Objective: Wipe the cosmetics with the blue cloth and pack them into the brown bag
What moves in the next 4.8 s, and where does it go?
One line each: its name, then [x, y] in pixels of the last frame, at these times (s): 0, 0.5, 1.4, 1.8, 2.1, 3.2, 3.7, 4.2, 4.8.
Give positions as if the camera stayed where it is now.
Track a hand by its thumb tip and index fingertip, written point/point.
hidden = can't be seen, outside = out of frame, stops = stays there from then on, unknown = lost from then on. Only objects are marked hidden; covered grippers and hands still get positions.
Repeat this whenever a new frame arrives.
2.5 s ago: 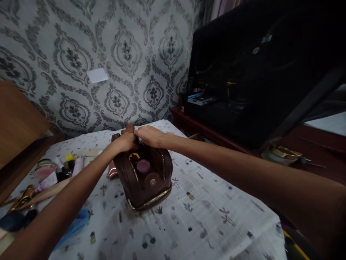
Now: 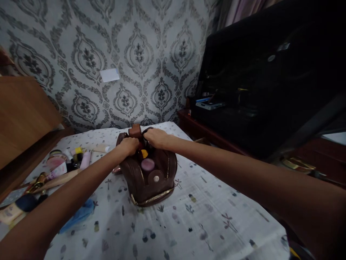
left hand: [136, 147]/[137, 146] [136, 148]/[136, 144] [150, 150]/[147, 142] [151, 148]/[147, 142] [146, 158]/[143, 147] [143, 162]/[148, 157] [144, 160]/[147, 160] [140, 162]/[147, 161] [145, 145]/[140, 150]

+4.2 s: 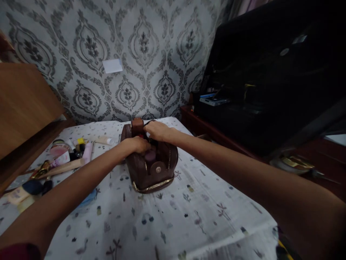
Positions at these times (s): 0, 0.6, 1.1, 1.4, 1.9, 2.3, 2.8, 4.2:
left hand: [142, 155]/[149, 154] [147, 138]/[142, 143] [116, 165]/[122, 164] [118, 168]/[119, 154] [125, 162]/[124, 150] [116, 163]/[115, 151] [109, 164]/[100, 152] [96, 155]/[98, 150]
right hand: [151, 134]/[147, 133] [147, 131]/[147, 131] [110, 210]/[118, 217] [98, 201]/[102, 209] [89, 198]/[95, 203] [89, 200]/[95, 206] [88, 201]/[96, 207] [88, 202]/[94, 209]

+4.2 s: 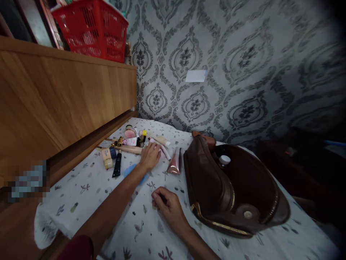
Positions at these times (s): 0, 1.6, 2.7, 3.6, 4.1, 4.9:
blue cloth: [131, 172] [131, 172] [131, 172] [131, 172] [131, 172] [139, 178]
black bottle with silver cap: [139, 142] hidden [152, 152] [152, 169] [155, 180] [157, 178]
right hand: [153, 193]/[154, 202] [155, 197]/[155, 202] [156, 195]/[156, 202] [166, 187]/[162, 186] [161, 191]/[158, 183] [162, 186]/[161, 183]

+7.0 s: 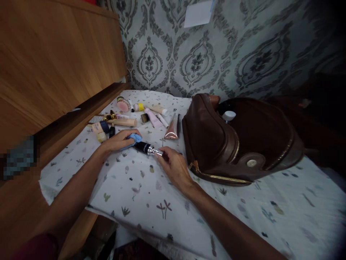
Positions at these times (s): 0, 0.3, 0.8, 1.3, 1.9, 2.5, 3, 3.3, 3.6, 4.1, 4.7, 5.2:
blue cloth: [135, 139] [143, 145] [137, 149] [134, 146] [135, 151] [137, 149] [133, 151] [139, 149] [141, 149] [137, 147] [132, 135] [154, 126]
black bottle with silver cap: [147, 149] [150, 152] [148, 150] [146, 151] [148, 152] [149, 152] [148, 150] [152, 147] [154, 148] [157, 144] [162, 134] [193, 129]
left hand: [133, 142]/[139, 141] [144, 148]/[148, 145] [145, 148]/[140, 148] [142, 145]/[141, 146] [147, 151]/[150, 150] [148, 147]/[149, 148] [144, 153]/[149, 148] [147, 155]/[152, 143] [149, 154]/[153, 144] [150, 137]/[145, 140] [140, 119]/[139, 120] [162, 103]/[158, 108]
right hand: [156, 154]/[156, 153] [157, 157]/[155, 153] [158, 152]/[156, 149] [155, 152]/[157, 150] [155, 152]/[155, 148] [157, 151]/[158, 147] [159, 150]/[159, 144] [160, 147]/[163, 140] [161, 145]/[162, 144] [165, 145]/[166, 141] [171, 143]/[170, 136] [218, 135]/[210, 132]

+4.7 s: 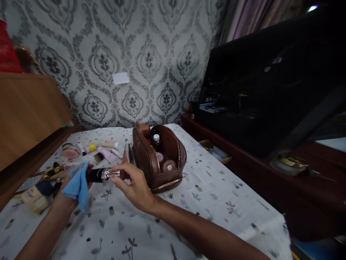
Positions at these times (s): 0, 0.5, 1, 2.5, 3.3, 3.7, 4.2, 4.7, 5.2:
blue cloth: [78, 186] [95, 170] hidden [144, 156] [144, 157] [143, 156] [117, 162] [108, 180] [103, 182]
black bottle with silver cap: [103, 175] [124, 162] [156, 140] [161, 141] stops
left hand: [87, 165]/[87, 165] [98, 149]/[99, 152] unknown
right hand: [110, 180]/[110, 173] [131, 164]/[133, 161] [165, 138]/[166, 140] [159, 138]/[160, 135] [161, 137]/[162, 139] [176, 178]/[174, 178] [163, 188]/[153, 183] [113, 198]/[112, 203] [116, 190]/[112, 193]

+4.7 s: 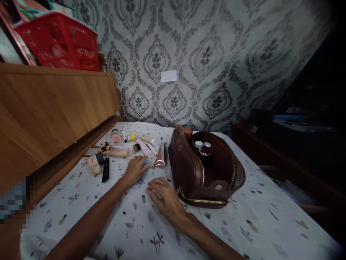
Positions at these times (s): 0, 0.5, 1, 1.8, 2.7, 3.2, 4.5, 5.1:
round pink compact: [117, 138] [117, 138] [116, 138] [136, 150] [144, 151] hidden [144, 150] [144, 151]
left hand: [149, 163]/[149, 159] [136, 148]/[138, 147] [119, 134]/[119, 135] [136, 145]/[134, 146] [144, 154]/[147, 147] unknown
right hand: [149, 189]/[148, 193] [151, 183]/[147, 185] stops

